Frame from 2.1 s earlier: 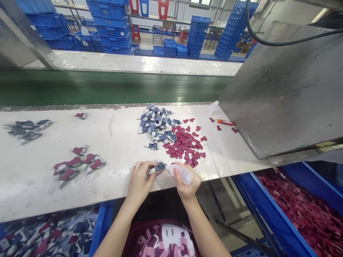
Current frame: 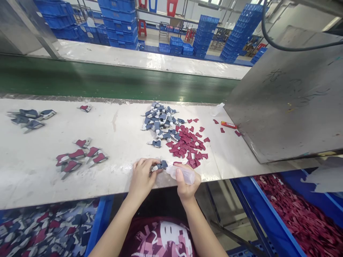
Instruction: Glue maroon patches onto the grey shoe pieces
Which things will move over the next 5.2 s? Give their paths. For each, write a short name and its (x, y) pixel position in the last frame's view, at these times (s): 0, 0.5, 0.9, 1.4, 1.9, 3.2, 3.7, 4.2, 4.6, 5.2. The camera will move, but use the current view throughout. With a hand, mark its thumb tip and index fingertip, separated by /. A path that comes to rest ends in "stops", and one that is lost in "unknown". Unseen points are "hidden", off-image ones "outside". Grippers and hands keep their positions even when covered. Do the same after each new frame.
translucent glue bottle: (182, 174) (184, 173) (190, 173) (224, 155) (226, 163) stops
grey shoe piece: (161, 166) (161, 166) (160, 166) (160, 165) (160, 165) (167, 174) (169, 177) (168, 176) (171, 176) (173, 182)
maroon patch: (177, 163) (177, 163) (177, 163) (177, 163) (177, 163) (171, 174) (169, 178) hidden hidden hidden
left hand: (159, 168)/(160, 164) (160, 168)/(160, 165) (160, 168)/(160, 165) (160, 167)/(159, 163) (160, 167)/(159, 163) (162, 177)/(164, 172) (170, 184)/(167, 175) (166, 180)/(167, 171) (168, 181)/(171, 171) (169, 187)/(174, 176)
right hand: (177, 170)/(174, 166) (180, 169)/(177, 166) (189, 166)/(184, 166) (217, 154)/(230, 155) (216, 164)/(244, 162) (178, 172)/(176, 170) (177, 176)/(174, 177) (176, 180)/(173, 179) (174, 176)/(170, 168) (176, 185)/(174, 174)

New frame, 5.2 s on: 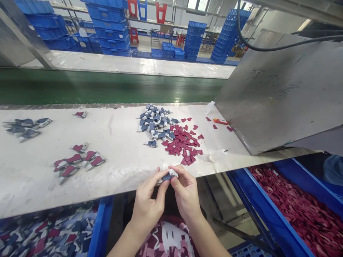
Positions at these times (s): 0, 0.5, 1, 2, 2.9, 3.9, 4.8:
translucent glue bottle: (217, 156) (217, 156) (217, 156) (217, 156) (217, 156) (196, 171) (180, 167)
grey shoe piece: (168, 176) (168, 177) (168, 179) (163, 173) (129, 163) (106, 152) (106, 152)
grey shoe piece: (152, 143) (152, 143) (152, 143) (152, 143) (152, 143) (160, 160) (160, 160)
maroon patch: hidden (172, 180) (170, 178) (165, 173) (131, 162) (106, 150) (106, 150)
left hand: (165, 182)/(169, 171) (165, 182)/(167, 172) (165, 185)/(170, 174) (162, 178)/(164, 168) (128, 167)/(129, 163) (158, 165)/(158, 161) (156, 165)/(158, 161)
right hand: (171, 178)/(169, 169) (169, 183)/(171, 166) (173, 182)/(171, 171) (169, 170)/(163, 168) (174, 168)/(176, 159) (185, 167)/(189, 159) (176, 166)/(176, 160)

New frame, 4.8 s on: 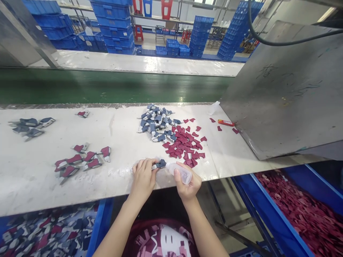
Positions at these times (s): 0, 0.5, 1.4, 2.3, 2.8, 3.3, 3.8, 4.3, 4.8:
translucent glue bottle: (181, 172) (183, 174) (176, 173) (183, 174) (211, 165) (221, 159) (217, 157) stops
grey shoe piece: (160, 164) (160, 165) (158, 164) (160, 165) (159, 164) (160, 166) (157, 165) (159, 171) (159, 174)
maroon patch: hidden hidden hidden hidden hidden hidden (189, 162) (162, 170) (162, 172)
left hand: (156, 167)/(158, 164) (157, 167)/(158, 164) (156, 168)/(158, 164) (157, 167)/(158, 164) (158, 168)/(158, 164) (159, 168)/(158, 165) (156, 168)/(153, 164) (160, 172)/(159, 165) (162, 175)/(162, 167)
right hand: (176, 170)/(177, 164) (179, 171)/(180, 166) (173, 171)/(174, 166) (180, 171)/(179, 168) (206, 162)/(213, 159) (213, 161)/(228, 159) (191, 162)/(193, 162) (166, 171)/(167, 164) (167, 172)/(167, 164)

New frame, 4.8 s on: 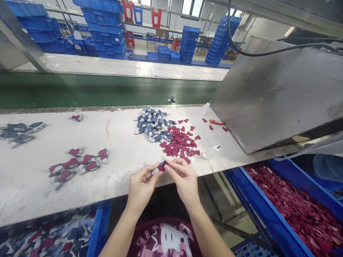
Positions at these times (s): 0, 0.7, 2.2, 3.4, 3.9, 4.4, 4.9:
grey shoe piece: (160, 167) (163, 166) (163, 170) (160, 172) (142, 161) (112, 135) (109, 173)
grey shoe piece: (171, 100) (171, 100) (171, 100) (171, 100) (171, 100) (171, 100) (99, 99)
maroon patch: (161, 168) hidden hidden hidden hidden (111, 137) (109, 172)
left hand: (161, 171)/(160, 165) (160, 172)/(161, 169) (160, 174)/(158, 164) (156, 177)/(155, 166) (140, 164)/(138, 155) (93, 103)/(93, 111) (106, 97)/(104, 98)
right hand: (166, 167)/(166, 161) (165, 170)/(168, 160) (168, 175)/(163, 162) (162, 175)/(160, 165) (145, 163)/(143, 157) (112, 137)/(109, 134) (101, 179)/(113, 171)

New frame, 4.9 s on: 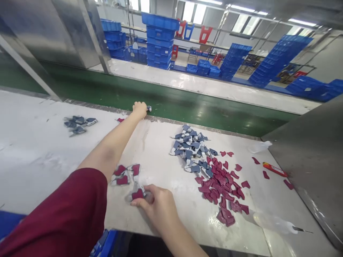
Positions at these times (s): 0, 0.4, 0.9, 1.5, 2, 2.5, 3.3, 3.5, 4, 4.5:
translucent glue bottle: (272, 223) (272, 223) (272, 223) (272, 219) (241, 234) (233, 230) (240, 237) (244, 242) (231, 234) (229, 235)
grey shoe piece: (148, 109) (154, 135) (145, 184) (194, 212) stops
left hand: (151, 106)/(149, 105) (150, 133)/(150, 143) (135, 182)/(142, 173) (195, 216)/(196, 207) (193, 211)/(194, 207) stops
right hand: (129, 202)/(141, 191) (138, 219)/(141, 193) (141, 226)/(140, 202) (252, 218)/(252, 206) (238, 229)/(236, 216) (229, 223)/(227, 216) (237, 229)/(232, 221) (243, 232)/(235, 225) (228, 226)/(223, 219) (226, 226)/(220, 219)

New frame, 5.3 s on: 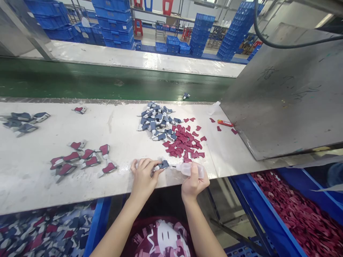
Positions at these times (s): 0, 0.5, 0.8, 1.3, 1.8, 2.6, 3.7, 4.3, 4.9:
translucent glue bottle: (191, 170) (222, 156) stops
grey shoe piece: (162, 166) (162, 164) (161, 165) (157, 163) (154, 166) (161, 173) stops
maroon patch: hidden hidden hidden (187, 157) (157, 169) (163, 176) hidden hidden hidden
left hand: (161, 168)/(162, 165) (161, 167)/(162, 165) (162, 167)/(162, 164) (158, 166)/(155, 161) (155, 171)/(153, 165) (160, 178)/(159, 173) (161, 178)/(159, 169) (162, 181)/(162, 172) (160, 181)/(160, 172)
right hand: (195, 165)/(189, 166) (215, 153)/(229, 153) (212, 160)/(238, 157) (188, 157)/(184, 157) (160, 166)/(159, 165) (167, 170)/(164, 158) (166, 178)/(163, 162) (167, 180)/(162, 169) (164, 178)/(161, 167)

